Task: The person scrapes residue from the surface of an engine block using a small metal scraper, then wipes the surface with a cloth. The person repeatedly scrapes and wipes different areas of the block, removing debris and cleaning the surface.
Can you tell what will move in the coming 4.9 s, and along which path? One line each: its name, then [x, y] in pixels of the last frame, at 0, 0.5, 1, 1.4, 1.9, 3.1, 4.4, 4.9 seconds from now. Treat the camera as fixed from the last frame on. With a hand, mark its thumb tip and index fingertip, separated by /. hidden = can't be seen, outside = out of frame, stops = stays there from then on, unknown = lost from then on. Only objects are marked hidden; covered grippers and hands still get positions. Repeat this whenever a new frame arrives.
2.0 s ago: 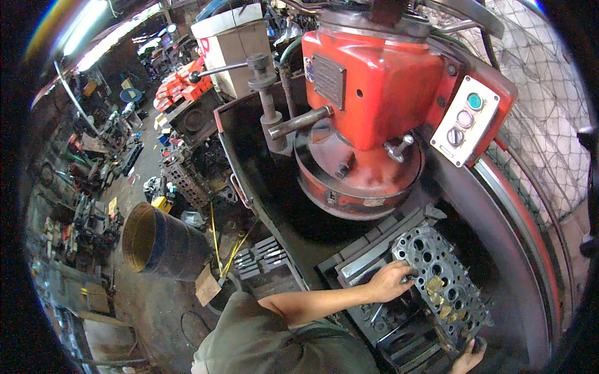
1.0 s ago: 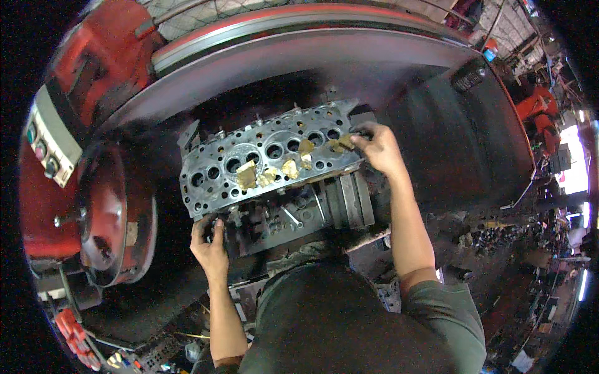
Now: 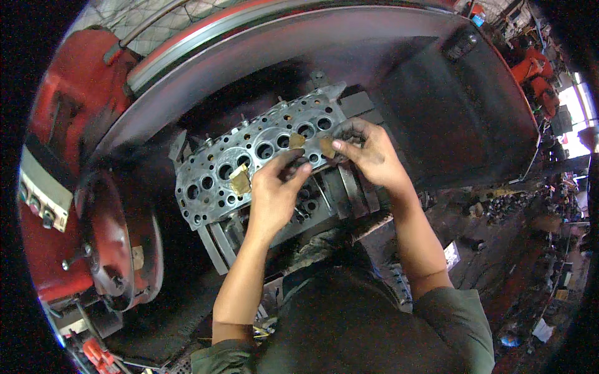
small dull brass shim: [327, 147] [343, 134] [355, 86] [324, 97] hidden hidden hidden hidden
left hand: [308, 168]/[299, 157] [346, 145]/[337, 144] [326, 94]/[313, 90] [312, 90]/[300, 96] [304, 91]/[296, 96] [303, 90]/[296, 96] [289, 106]/[289, 107] [293, 101]/[291, 100]
right hand: [336, 144]/[337, 141] [352, 136]/[353, 129] [363, 86]/[361, 86] [325, 99]/[322, 95] [326, 102]/[315, 93] [318, 106]/[311, 99] [332, 114]/[330, 112] [329, 113]/[328, 109]

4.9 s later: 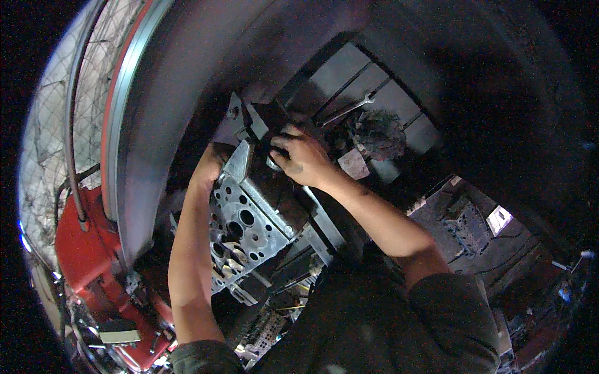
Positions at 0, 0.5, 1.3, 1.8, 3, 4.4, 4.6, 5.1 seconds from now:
rounded dark brass shim: hidden hidden [230, 245] [249, 230] [241, 256] hidden hidden hidden
square brass shim: [216, 274] [216, 274] [216, 274] [216, 274] [224, 265] [228, 264] [225, 265] [220, 271]
left hand: [232, 151]/[235, 141] [236, 151]/[233, 142] [212, 286]/[210, 282] [242, 295]/[238, 290] [230, 269]/[215, 261] [234, 267]/[219, 257] [227, 265]/[216, 259] [219, 275]/[214, 266]
right hand: [273, 154]/[274, 142] [275, 148]/[279, 137] [243, 243]/[238, 231] [253, 226]/[257, 214] [235, 266]/[222, 253] [235, 252]/[234, 238] stops

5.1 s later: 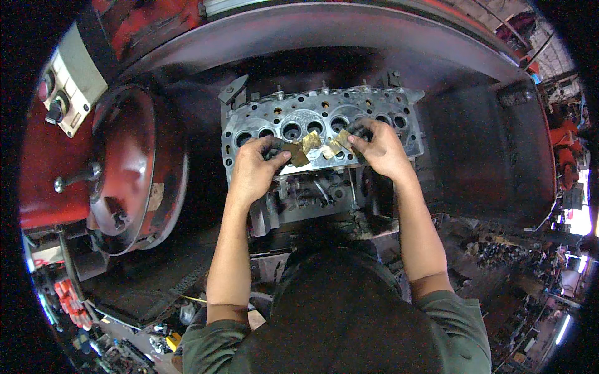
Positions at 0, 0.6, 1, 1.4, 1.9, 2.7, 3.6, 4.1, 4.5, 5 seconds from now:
square brass shim: [296, 153] [272, 150] [264, 160] [276, 156] [284, 159] [294, 143] [304, 181] [298, 178] [320, 170] [306, 184]
folded brass shim: [344, 139] [332, 142] [349, 130] [367, 139] [371, 144] [387, 138] hidden hidden [359, 154] [391, 144]
left hand: [289, 157]/[281, 147] [270, 155]/[265, 150] [261, 161]/[255, 153] [272, 155]/[265, 145] [281, 161]/[273, 148] [291, 147]/[283, 134] [303, 182]/[301, 179] [293, 180]/[290, 178] [316, 172]/[313, 169] [301, 186]/[297, 182]
right hand: [351, 139]/[357, 131] [341, 142]/[346, 133] [358, 130]/[362, 122] [376, 142]/[383, 138] [375, 132]/[381, 122] [405, 131]/[409, 119] [354, 163]/[358, 152] [391, 138]/[397, 131] [363, 154]/[368, 148] [398, 144]/[401, 140]

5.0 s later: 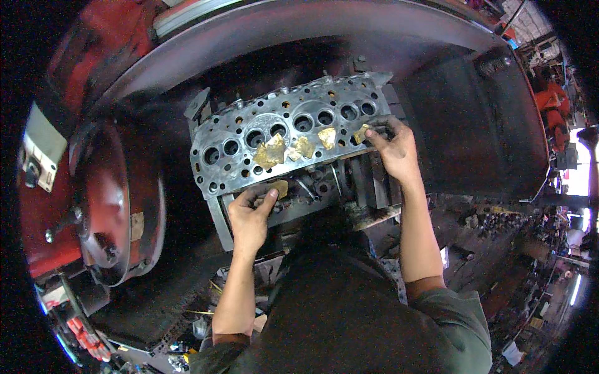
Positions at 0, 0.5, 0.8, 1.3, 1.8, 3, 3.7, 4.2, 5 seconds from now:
rounded dark brass shim: hidden hidden hidden [353, 109] [371, 130] stops
square brass shim: [279, 189] [283, 190] [281, 192] [277, 192] [281, 188] [321, 178] [279, 176] [292, 187] [281, 194]
folded brass shim: [361, 134] [354, 137] [354, 137] [354, 137] [354, 137] [331, 181] [308, 174] [303, 187] [289, 188]
left hand: [274, 192]/[270, 188] [280, 192]/[275, 190] [277, 193]/[274, 190] [273, 194]/[269, 191] [277, 190]/[273, 186] [313, 183]/[308, 174] [270, 176]/[260, 164] [286, 199]/[280, 190] [271, 187]/[267, 185]
right hand: [369, 133]/[372, 127] [349, 116]/[352, 112] [347, 115]/[354, 111] [364, 106]/[369, 105] [383, 126]/[388, 123] [350, 194]/[343, 189] [320, 181]/[322, 172] [316, 202]/[308, 194] [306, 202]/[303, 185]

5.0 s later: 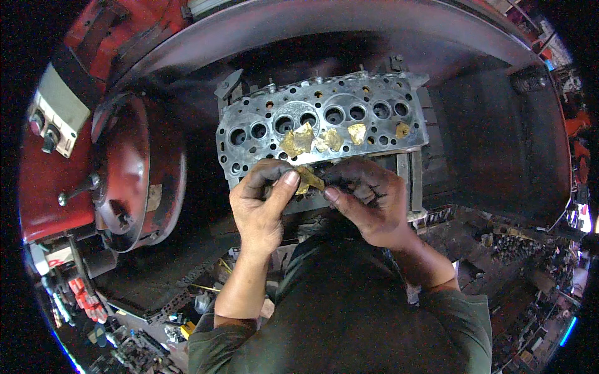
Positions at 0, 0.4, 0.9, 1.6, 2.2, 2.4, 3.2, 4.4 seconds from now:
square brass shim: [303, 183] [309, 169] [312, 170] [297, 178] [283, 181] [284, 179] hidden [285, 182]
folded brass shim: [312, 179] hidden hidden [363, 153] [385, 137] [385, 137] [385, 137] [381, 133]
left hand: [293, 176]/[290, 173] [299, 174]/[298, 170] [298, 172]/[301, 168] [292, 179]/[289, 176] [279, 183]/[274, 176] [280, 183]/[275, 174] unknown
right hand: [327, 195]/[327, 178] [312, 210]/[316, 179] [303, 216]/[309, 184] [370, 156]/[376, 148] [407, 136]/[417, 125] [404, 136]/[415, 127] [396, 145]/[401, 136] [387, 137]/[395, 135]

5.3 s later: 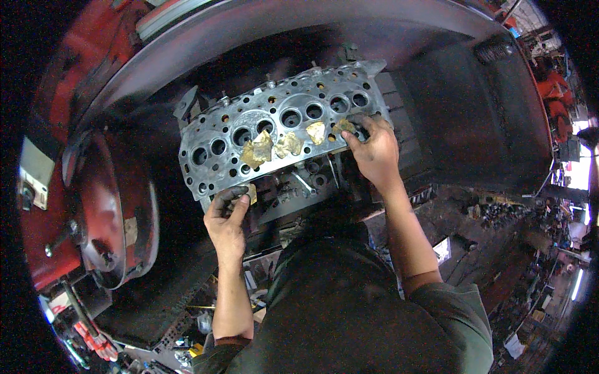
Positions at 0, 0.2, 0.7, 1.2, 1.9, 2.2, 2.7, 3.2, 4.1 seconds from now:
square brass shim: [250, 194] [249, 194] [258, 193] [269, 181] [261, 189] [249, 200] [258, 211] [250, 212] [240, 208]
shiny tapered brass shim: [315, 133] [315, 133] [318, 136] [280, 172] [268, 185] [270, 191] [268, 207] hidden hidden
left hand: [247, 196]/[242, 189] [245, 197]/[238, 190] [254, 197]/[244, 187] [273, 193]/[258, 181] [257, 197]/[246, 186] [244, 206]/[235, 197] [260, 219]/[251, 210] [245, 217]/[237, 212] [237, 216]/[230, 211]
right hand: [349, 133]/[356, 119] [347, 131]/[356, 116] [323, 132]/[329, 117] [289, 171]/[291, 158] [271, 190]/[278, 178] [274, 191]/[277, 179] [267, 215]/[267, 202] [297, 146]/[298, 123] [282, 144]/[287, 131]

